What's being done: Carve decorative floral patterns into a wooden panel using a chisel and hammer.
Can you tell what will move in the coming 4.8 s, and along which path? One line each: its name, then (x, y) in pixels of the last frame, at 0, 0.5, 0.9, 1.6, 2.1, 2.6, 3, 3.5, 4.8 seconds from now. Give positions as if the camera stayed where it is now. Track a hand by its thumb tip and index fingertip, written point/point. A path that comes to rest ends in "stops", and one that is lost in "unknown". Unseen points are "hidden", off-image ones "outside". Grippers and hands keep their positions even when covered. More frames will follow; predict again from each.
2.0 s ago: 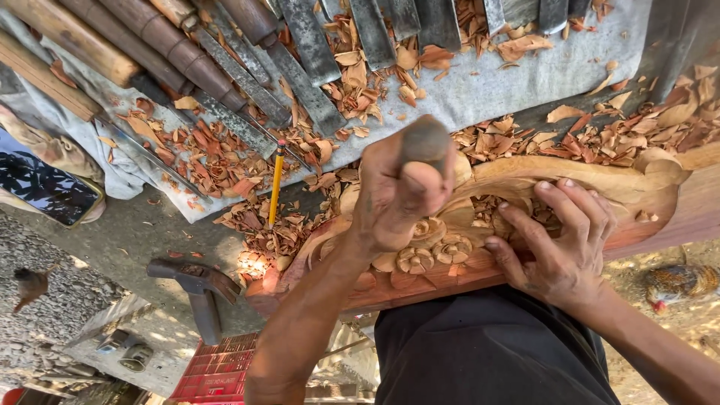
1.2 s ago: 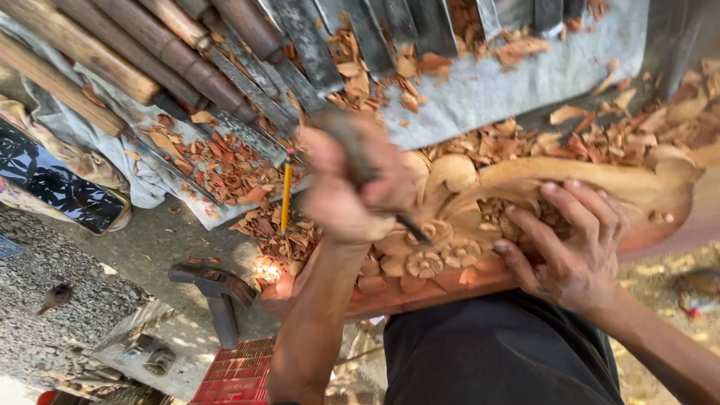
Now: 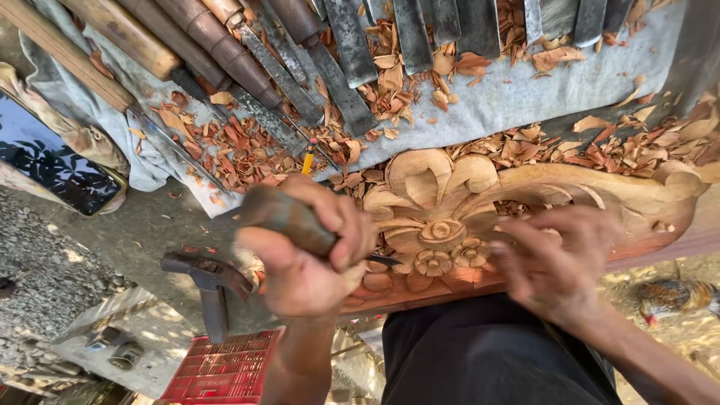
wide chisel with stubby wooden handle: (313, 233) (213, 303) (231, 353) (355, 358) (355, 309) (364, 321) (429, 320) (345, 305) (336, 306)
left hand: (229, 247)/(323, 235) (145, 328)/(227, 293) (175, 385)/(248, 338) outside/(373, 325) (327, 342)/(374, 280) (333, 346)/(375, 282) (378, 381)/(402, 314) (304, 335)/(362, 279) (327, 339)/(345, 272)
right hand: (484, 250)/(494, 223) (441, 301)/(449, 283) (421, 346)/(414, 312) outside/(358, 365) (340, 343)/(346, 319) (352, 354)/(366, 328) (385, 385)/(396, 356) (322, 343)/(322, 311) (325, 337)/(320, 297)

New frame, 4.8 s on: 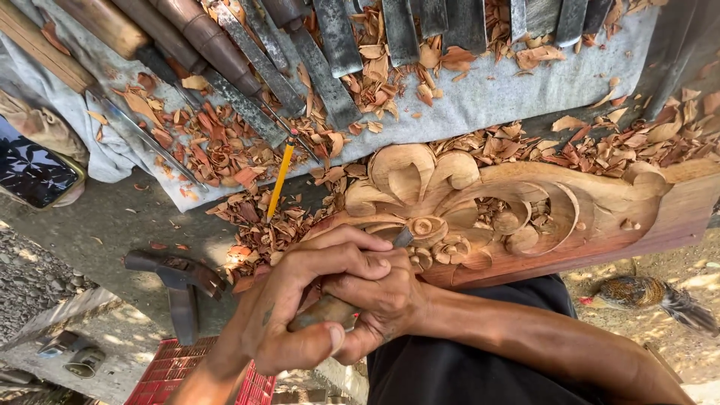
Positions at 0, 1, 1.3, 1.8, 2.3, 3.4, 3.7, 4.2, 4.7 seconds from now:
wide chisel with stubby wooden handle: (343, 295) (334, 289) (334, 280) (337, 312) (336, 276) (545, 231) outside (600, 22) (600, 22)
yellow pencil: (280, 181) (280, 181) (280, 181) (280, 181) (280, 181) (289, 193) (302, 174) (372, 287) (388, 280)
left hand: (339, 328)/(357, 257) (321, 333)/(375, 277) (293, 339)/(320, 262) (268, 373)/(344, 306) (297, 337)/(322, 267) (287, 251)/(279, 240) (289, 205)/(285, 205) (394, 273)/(401, 255) (408, 254)/(414, 254)
right hand: (328, 328)/(321, 286) (317, 319)/(317, 276) (311, 317)/(320, 271) (318, 355)/(325, 317) (313, 311)/(319, 278) (617, 121)/(595, 122) outside (713, 114)/outside (691, 163)/(709, 156)

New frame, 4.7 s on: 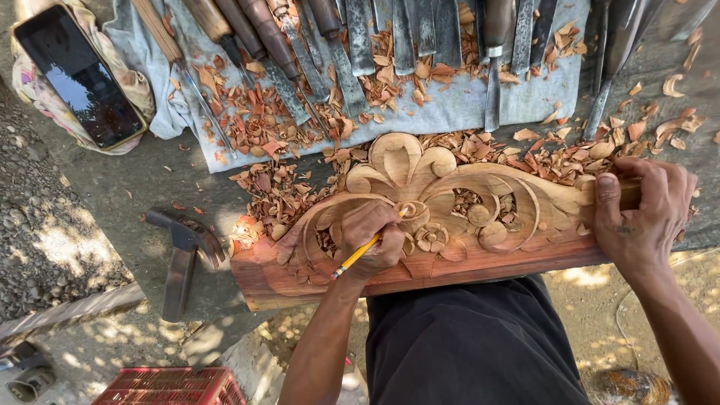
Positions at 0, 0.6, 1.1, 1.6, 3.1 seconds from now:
yellow pencil: (370, 243) (367, 247) (366, 252) (364, 247) (279, 95)
left hand: (389, 224)/(393, 221) (387, 223)/(391, 220) (388, 224)/(389, 220) (385, 222)/(389, 221) (391, 200)/(386, 189)
right hand: (611, 186)/(624, 182) (611, 189)/(621, 181) (612, 186)/(622, 179) (614, 186)/(621, 180) (629, 108)/(529, 113)

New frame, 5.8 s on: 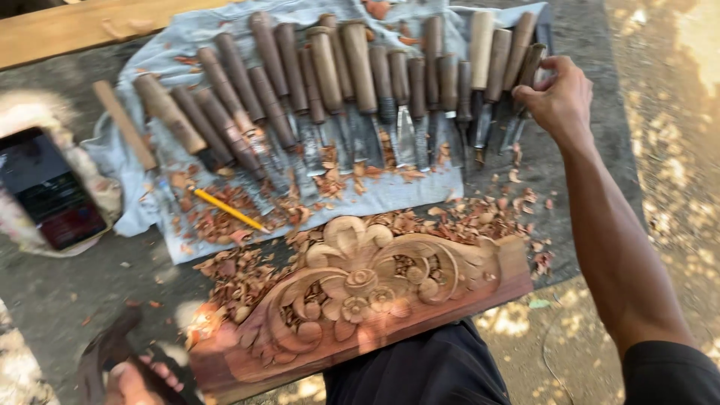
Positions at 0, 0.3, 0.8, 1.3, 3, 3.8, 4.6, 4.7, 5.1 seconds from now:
claw hammer: (118, 354) (125, 379) outside outside outside outside outside stops
narrow chisel with long dark handle: (244, 155) (244, 155) (244, 155) (212, 158) (255, 396) (254, 371) (253, 377) stops
left hand: (123, 385)/(133, 373) (127, 375)/(148, 370) (86, 403)/(124, 398) outside/(130, 400) outside outside outside outside outside
right hand: (517, 96)/(534, 77) (509, 81)/(517, 69) (375, 81)/(376, 77) (161, 175)/(167, 137) (252, 403)/(244, 370) (247, 383)/(239, 344) (249, 389)/(237, 346) stops

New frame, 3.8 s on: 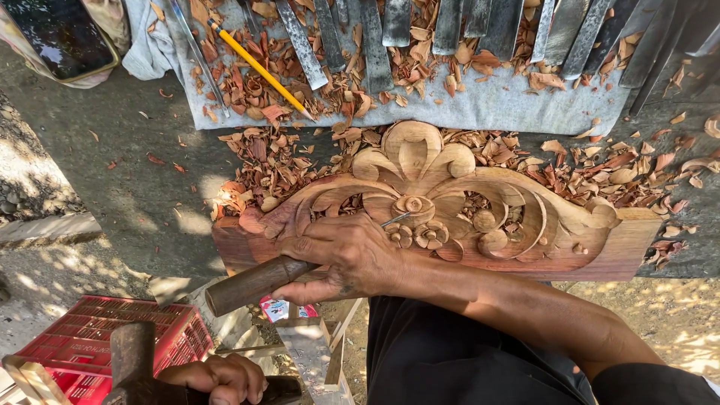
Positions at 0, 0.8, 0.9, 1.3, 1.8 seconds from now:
claw hammer: (152, 380) (154, 387) (155, 388) (157, 389) (137, 401)
narrow chisel with long dark handle: (295, 263) (294, 268) (294, 268) (295, 269) (293, 239)
left hand: (230, 389)/(210, 396) (225, 401)/(210, 388) (227, 403)/(215, 392) (226, 403)/(214, 385) outside
right hand: (284, 296)/(283, 250) (285, 301)/(280, 252) (286, 300)/(281, 253) (285, 302)/(283, 256) (279, 264)/(282, 224)

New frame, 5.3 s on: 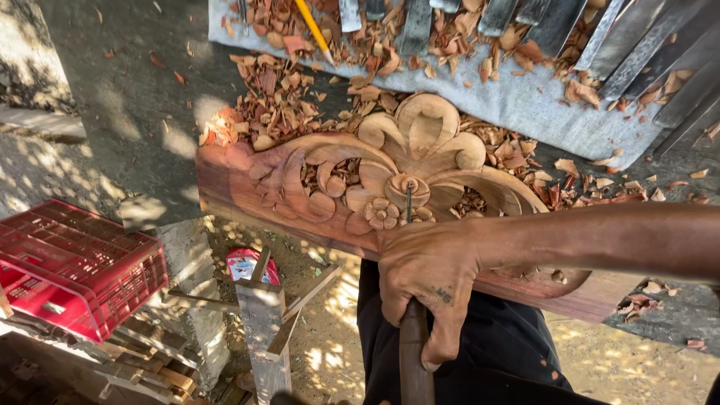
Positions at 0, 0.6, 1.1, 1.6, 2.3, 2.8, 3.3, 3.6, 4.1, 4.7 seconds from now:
claw hammer: hidden (284, 317) (369, 161) (438, 164) outside outside outside outside outside outside
narrow chisel with long dark handle: (414, 321) (546, 230) (692, 228) (654, 230) hidden hidden (593, 149) (556, 109) (480, 51) outside
right hand: (440, 360)/(438, 309) (536, 275)/(509, 229) (646, 198)/(671, 205) (616, 205)/(642, 210) (511, 225)/(533, 225) (480, 210)/(504, 204) (532, 160)/(548, 134) (513, 133)/(509, 125) (460, 96)/(459, 67) (675, 139)/(683, 85)

